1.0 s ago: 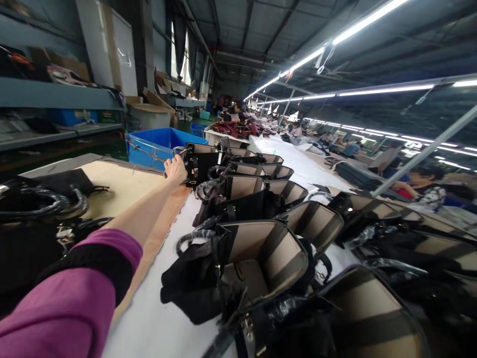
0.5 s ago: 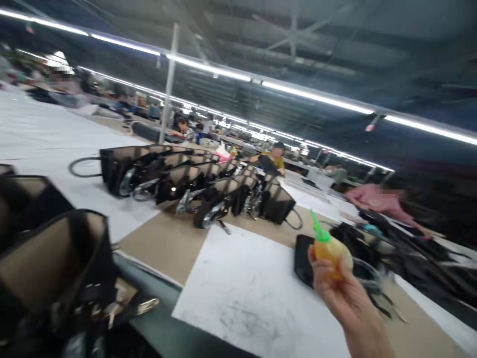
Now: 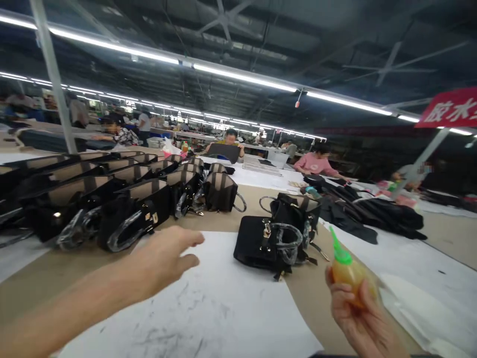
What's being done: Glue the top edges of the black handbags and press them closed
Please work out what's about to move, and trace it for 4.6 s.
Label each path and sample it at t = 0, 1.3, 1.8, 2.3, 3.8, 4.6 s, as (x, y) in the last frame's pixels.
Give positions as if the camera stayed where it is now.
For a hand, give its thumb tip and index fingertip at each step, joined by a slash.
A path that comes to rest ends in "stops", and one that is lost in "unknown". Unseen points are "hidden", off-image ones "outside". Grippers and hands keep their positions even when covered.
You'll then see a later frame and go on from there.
amber glue bottle with green nozzle: (352, 278) (338, 273) (293, 217) (276, 220) (258, 216) (261, 214)
black handbag with plastic-wrapped handles: (261, 244) (226, 237) (221, 259) hidden (212, 289) (228, 276)
left hand: (206, 260)/(213, 244) (209, 203)/(212, 202) (216, 261)/(216, 249) unknown
right hand: (353, 286)/(337, 267) (343, 275)/(325, 263) (298, 214)/(285, 210) (282, 215)/(274, 213) (262, 212)/(255, 208) (266, 212)/(261, 205)

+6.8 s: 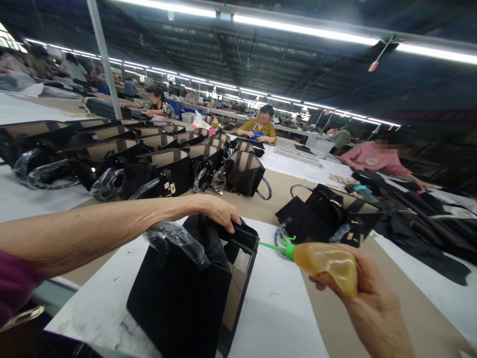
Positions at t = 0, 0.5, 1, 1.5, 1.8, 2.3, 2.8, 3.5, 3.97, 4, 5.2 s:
amber glue bottle with green nozzle: (323, 263) (322, 272) (312, 290) (305, 317) (297, 334) (292, 352) (288, 284) (275, 270) (273, 281) (273, 282) (263, 328)
black handbag with plastic-wrapped handles: (195, 288) (195, 292) (196, 293) (197, 293) (198, 295) (198, 298) (203, 254) (198, 263) (190, 279) (189, 280) (181, 292)
left hand: (231, 232)/(239, 237) (231, 233)/(239, 237) (232, 233)/(236, 237) (233, 234)/(236, 239) (234, 236)/(235, 240) (234, 237)/(238, 240) (209, 231)/(220, 229) (211, 239)/(215, 238) (186, 269)/(210, 254) (184, 271)/(209, 256) (174, 291)/(200, 276)
right hand: (319, 272)/(330, 250) (317, 276)/(327, 258) (311, 294)/(316, 276) (304, 324)/(308, 299) (296, 340)/(300, 314) outside/(293, 329) (288, 288)/(292, 274) (273, 274)/(282, 260) (271, 285)/(278, 269) (271, 285)/(278, 269) (262, 333)/(266, 311)

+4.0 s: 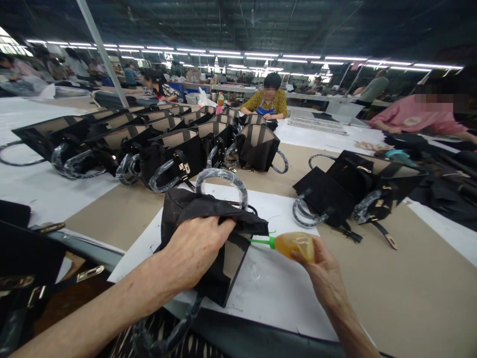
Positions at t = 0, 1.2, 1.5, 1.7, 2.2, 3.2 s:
amber glue bottle with green nozzle: (293, 247) (286, 284) (285, 299) (290, 301) (287, 314) (285, 310)
black handbag with plastic-wrapped handles: (212, 245) (207, 254) (205, 257) (204, 258) (205, 257) (205, 254)
left hand: (207, 237)/(229, 224) (200, 254)/(222, 241) (199, 258)/(221, 245) (199, 257)/(221, 244) (202, 256)/(222, 243) (198, 259)/(221, 244)
right hand: (292, 249)/(298, 236) (285, 288)/(287, 271) (283, 304)/(286, 285) (287, 304)/(291, 285) (285, 320)/(286, 298) (289, 307)/(284, 297)

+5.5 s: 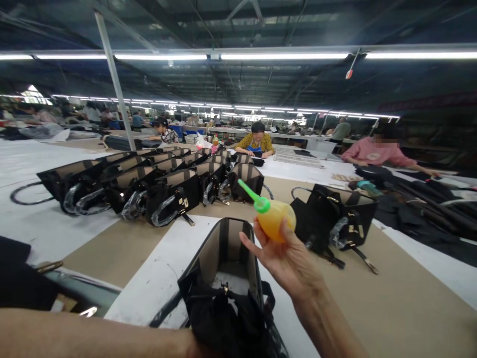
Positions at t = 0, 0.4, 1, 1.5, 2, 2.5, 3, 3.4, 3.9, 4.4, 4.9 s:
amber glue bottle with green nozzle: (275, 219) (264, 218) (272, 221) (269, 216) (267, 218) (294, 222) (308, 253) (304, 248) (298, 254) (301, 256) (299, 275)
black handbag with plastic-wrapped handles: hidden (208, 283) (200, 278) (212, 274) (223, 272) (223, 251) (192, 286) (198, 287) (198, 289) (198, 293) (199, 294)
right hand: (286, 216)/(275, 209) (272, 215)/(263, 211) (279, 214)/(264, 208) (274, 208)/(263, 205) (271, 211)/(263, 210) (295, 216)/(282, 209) (300, 257)/(311, 241) (299, 255)/(311, 237) (292, 258)/(304, 242) (298, 259)/(305, 244) (294, 281)/(301, 261)

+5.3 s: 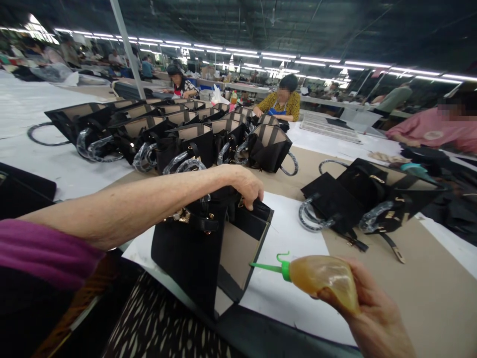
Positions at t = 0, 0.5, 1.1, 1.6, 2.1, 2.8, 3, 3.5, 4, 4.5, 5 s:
amber glue bottle with green nozzle: (323, 278) (309, 303) (305, 246) (288, 220) (282, 224) (282, 234) (282, 236) (280, 243) (277, 256) (275, 271) (280, 275)
black handbag with plastic-wrapped handles: (211, 251) (211, 250) (214, 205) (212, 217) (213, 223) (209, 232) (208, 233) (209, 234) (207, 237) stops
left hand: (249, 208)/(260, 207) (248, 210)/(261, 209) (235, 184)/(244, 183) (237, 196)/(240, 193) (230, 201)/(234, 202) (218, 222)/(230, 215) (220, 223)/(231, 216) (219, 223)/(230, 217) (220, 226)/(229, 220) stops
right hand: (317, 285)/(325, 263) (305, 312)/(313, 284) (306, 246)/(307, 234) (285, 222)/(294, 212) (281, 224)/(286, 219) (280, 234)/(284, 228) (282, 235)/(285, 228) (281, 243)/(283, 234) (277, 257)/(278, 247) (275, 273)/(274, 262) (281, 272)/(279, 262)

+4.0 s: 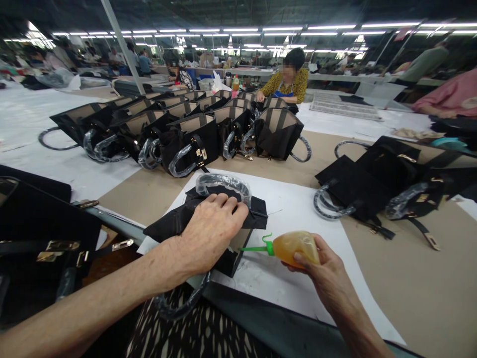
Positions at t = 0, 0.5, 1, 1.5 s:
amber glue bottle with green nozzle: (294, 249) (293, 265) (299, 267) (293, 276)
right hand: (295, 250)/(294, 238) (293, 267)/(291, 254) (300, 266)/(296, 254) (294, 273)/(290, 264)

